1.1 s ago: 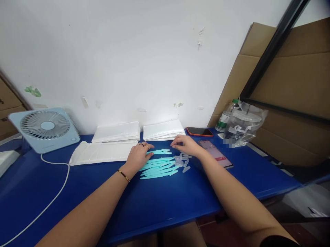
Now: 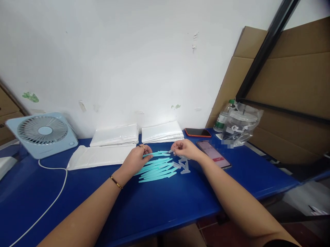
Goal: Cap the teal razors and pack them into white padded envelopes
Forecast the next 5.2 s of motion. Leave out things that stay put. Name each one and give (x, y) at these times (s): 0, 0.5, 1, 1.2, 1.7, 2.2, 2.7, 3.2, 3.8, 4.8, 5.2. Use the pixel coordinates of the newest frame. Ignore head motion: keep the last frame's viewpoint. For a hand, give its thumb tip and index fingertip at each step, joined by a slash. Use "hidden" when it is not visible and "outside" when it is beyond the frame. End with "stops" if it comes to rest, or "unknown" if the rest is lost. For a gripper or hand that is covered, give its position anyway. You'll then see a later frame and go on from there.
left hand: (152, 155)/(151, 155) (155, 155)/(152, 155) (153, 159)/(151, 157) (153, 162)/(150, 163) (153, 155)/(151, 157) (152, 152)/(151, 154) (153, 153)/(153, 154) (154, 162)/(152, 163) (151, 156)/(150, 159) (153, 156)/(152, 152) (153, 162)/(152, 167)
right hand: (174, 152)/(172, 151) (167, 149)/(166, 150) (171, 149)/(169, 148) (179, 151)/(180, 151) (178, 155)/(176, 152) (172, 145)/(174, 144) (165, 149)/(168, 150) (179, 148)/(179, 147) (173, 150)/(172, 150) (171, 151)/(169, 149) (183, 161)/(179, 161)

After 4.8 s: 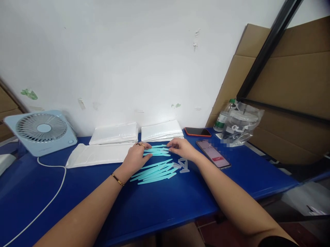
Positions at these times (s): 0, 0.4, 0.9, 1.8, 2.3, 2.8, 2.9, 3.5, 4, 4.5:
left hand: (152, 155)/(151, 151) (152, 161)/(151, 166) (154, 160)/(151, 161) (155, 163)/(155, 159) (151, 160)/(149, 164) (155, 162)/(153, 159) (157, 172)/(154, 168) (155, 170)/(152, 170) (153, 160)/(151, 165) (157, 160)/(157, 157)
right hand: (170, 151)/(168, 148) (182, 160)/(179, 160) (172, 154)/(170, 153) (174, 153)/(173, 153) (173, 160)/(174, 159) (178, 148)/(175, 148) (184, 149)/(184, 149) (181, 159)/(182, 158) (170, 160)/(170, 159) (176, 147)/(175, 146)

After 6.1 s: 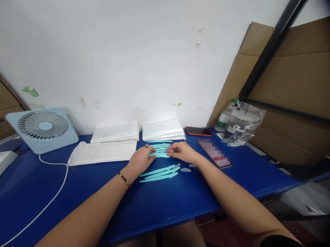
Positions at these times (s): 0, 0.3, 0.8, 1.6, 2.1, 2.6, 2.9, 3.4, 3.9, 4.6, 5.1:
teal razor: hidden (161, 168) (162, 164) (161, 159) hidden hidden hidden hidden hidden hidden hidden
teal razor: (160, 174) (160, 174) (160, 174) (160, 174) (166, 168) (165, 166) (166, 166) hidden hidden hidden hidden
teal razor: (159, 178) (159, 178) (159, 178) (159, 178) (159, 178) (159, 178) (159, 178) (159, 178) (158, 163) (153, 162) (161, 154)
clear razor cap: (177, 165) (177, 166) (176, 161) (167, 159) hidden hidden hidden hidden hidden hidden hidden
clear razor cap: (186, 169) (186, 169) (186, 169) (186, 169) (182, 167) (181, 166) (179, 164) hidden hidden hidden hidden
clear razor cap: (193, 165) (193, 165) (193, 165) (193, 165) (193, 165) (193, 165) (193, 165) (194, 165) (188, 166) (178, 137) (170, 150)
left hand: (156, 156)/(155, 155) (160, 170)/(157, 169) (155, 166)/(155, 167) (154, 160)/(157, 159) (161, 169)/(159, 170) (159, 167)/(158, 168) (159, 167)/(157, 168) (161, 168)/(159, 163) (152, 165)/(154, 168) (161, 155)/(158, 156) (158, 154)/(157, 156)
right hand: (170, 156)/(168, 155) (180, 169)/(177, 165) (178, 161)/(178, 161) (169, 160)/(168, 158) (187, 171)/(185, 168) (184, 169)/(181, 164) (182, 166)/(182, 164) (188, 164)/(185, 160) (186, 163)/(184, 158) (177, 138)/(179, 138) (169, 150)/(172, 150)

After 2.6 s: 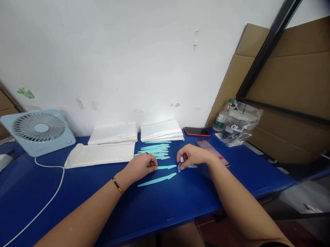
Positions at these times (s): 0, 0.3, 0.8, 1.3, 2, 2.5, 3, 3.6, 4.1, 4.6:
bunch of teal razors: (155, 150) (155, 150) (155, 150) (155, 150) (155, 150) (155, 150) (157, 153) (162, 161) (168, 158) (180, 152)
teal razor: (157, 180) (157, 180) (157, 180) (156, 164) (151, 163) (158, 155) hidden hidden hidden hidden
clear razor cap: (192, 166) (192, 166) (192, 166) (186, 166) (176, 138) (168, 151) hidden hidden hidden hidden
left hand: (157, 168)/(156, 170) (157, 168)/(155, 170) (159, 169)/(157, 164) (150, 166)/(152, 170) (159, 156)/(156, 157) (156, 155)/(156, 157) (157, 161)/(151, 143) (158, 163)/(156, 161) (161, 158)/(160, 154) (168, 159)/(167, 154)
right hand: (182, 170)/(179, 165) (181, 167)/(180, 165) (186, 165)/(183, 161) (185, 164)/(182, 159) (175, 138)/(177, 138) (167, 151)/(170, 151) (162, 163)/(160, 144) (165, 165)/(162, 159) (165, 144)/(157, 136) (152, 151)/(152, 149)

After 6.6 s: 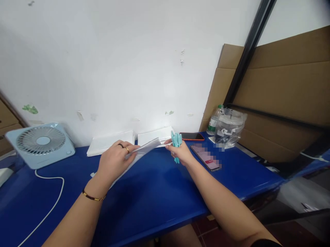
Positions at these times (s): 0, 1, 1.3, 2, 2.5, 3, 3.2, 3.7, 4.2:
white padded envelope: (135, 154) (134, 148) (139, 151) (147, 156) (148, 156) (133, 159) (141, 149) (134, 161) (146, 194)
bunch of teal razors: (176, 144) (171, 149) (166, 152) (189, 142) (180, 141) (164, 142) (157, 137) hidden hidden
left hand: (139, 158)/(140, 150) (135, 145)/(129, 141) (130, 142)/(114, 140) (145, 163)/(149, 148) (151, 163)/(153, 146) (150, 155)/(151, 144) (148, 154)/(149, 145) (146, 160)/(152, 143) (138, 219)/(147, 217)
right hand: (166, 146)/(167, 144) (161, 151)/(161, 150) (157, 159)/(165, 158) (188, 130)/(187, 138) (181, 132)/(178, 138) (151, 142)/(154, 136) (143, 142)/(153, 126) (148, 154)/(146, 145) (165, 231)/(165, 220)

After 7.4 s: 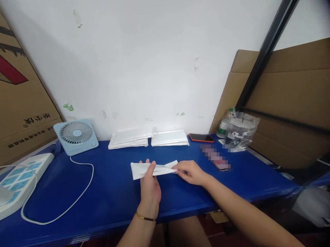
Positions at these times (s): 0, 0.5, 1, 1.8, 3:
white padded envelope: (155, 169) (159, 149) (149, 138) hidden (117, 162)
bunch of teal razors: hidden (182, 166) (170, 164) (167, 165) (171, 165)
left hand: (154, 163)/(144, 161) (157, 139)/(147, 133) (153, 129)/(144, 117) unknown
right hand: (179, 173)/(171, 171) (190, 166)/(178, 155) (171, 175)/(167, 157) (171, 173)/(166, 159) (178, 174)/(170, 161)

